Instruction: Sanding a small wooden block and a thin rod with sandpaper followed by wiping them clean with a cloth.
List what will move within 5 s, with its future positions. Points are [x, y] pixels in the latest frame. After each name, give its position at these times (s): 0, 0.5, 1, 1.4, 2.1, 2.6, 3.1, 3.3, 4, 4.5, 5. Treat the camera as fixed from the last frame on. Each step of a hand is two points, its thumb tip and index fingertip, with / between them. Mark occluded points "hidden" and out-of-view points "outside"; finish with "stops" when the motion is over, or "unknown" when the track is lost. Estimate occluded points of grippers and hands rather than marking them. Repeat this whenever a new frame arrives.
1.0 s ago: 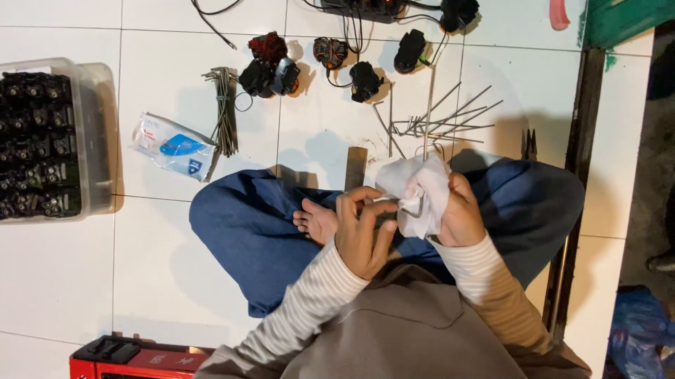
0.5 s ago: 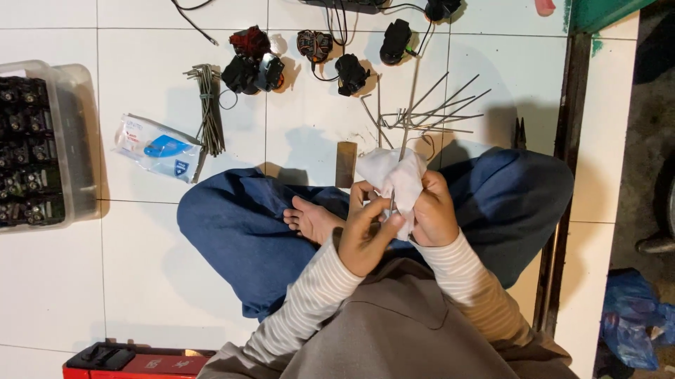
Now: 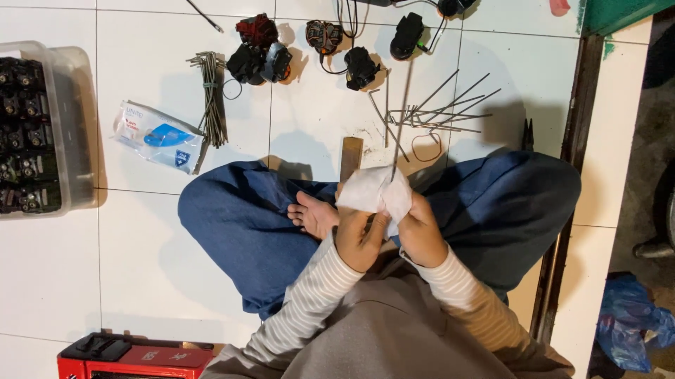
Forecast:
white wiping cloth: [376, 194] [378, 174] [419, 113] [442, 119] [398, 180] [365, 201] [417, 129] [451, 101] [376, 190] [410, 130] [448, 110]
thin metal rod: [400, 141] [394, 138] [404, 167] [358, 159] [378, 138] [386, 146] [393, 169] [400, 178] [378, 139] [387, 169] [390, 171]
left hand: [386, 203]/[394, 204] [378, 215]/[384, 220] [369, 232]/[380, 243] [336, 230]/[348, 247] [340, 226]/[346, 245] [348, 224]/[358, 243] [353, 232]/[366, 251] [353, 242]/[366, 261] [343, 214]/[350, 230] [352, 227]/[367, 238] [357, 235]/[373, 244]
right hand: [391, 194]/[379, 201] [394, 159]/[384, 164] [439, 98]/[422, 90] [468, 92]/[430, 90] [389, 183]/[380, 164] [362, 201]/[357, 215] [427, 107]/[405, 127] [461, 84]/[449, 87] [394, 164]/[381, 170] [423, 105]/[396, 113] [444, 127]/[450, 99]

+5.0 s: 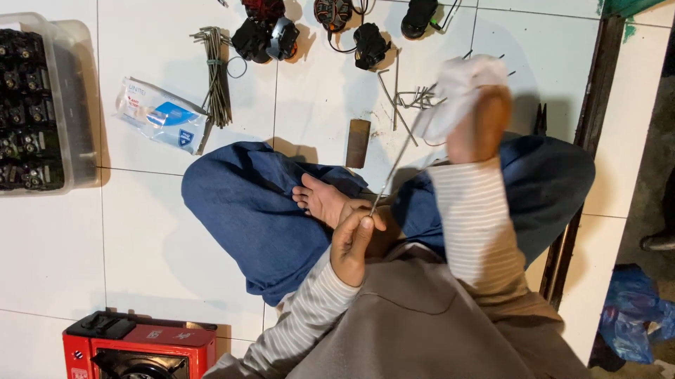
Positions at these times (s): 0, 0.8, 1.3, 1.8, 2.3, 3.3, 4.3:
white wiping cloth: [464, 91] [431, 130] [401, 170] [382, 190] [392, 190] [406, 188] [403, 182]
thin metal rod: [402, 153] [408, 153] [400, 130] [403, 146] [419, 147] [427, 145] [426, 140]
left hand: [366, 218]/[382, 227] [366, 216]/[375, 220] [364, 199]/[374, 208] [353, 190]/[315, 143] [368, 189]/[353, 193] [331, 172]/[306, 129] [351, 212]/[358, 179]
right hand: [459, 109]/[467, 79] [417, 124]/[413, 111] [406, 157]/[395, 149] [382, 181]/[375, 184] [398, 173]/[389, 178] [405, 172]/[394, 167] [408, 164]/[393, 158]

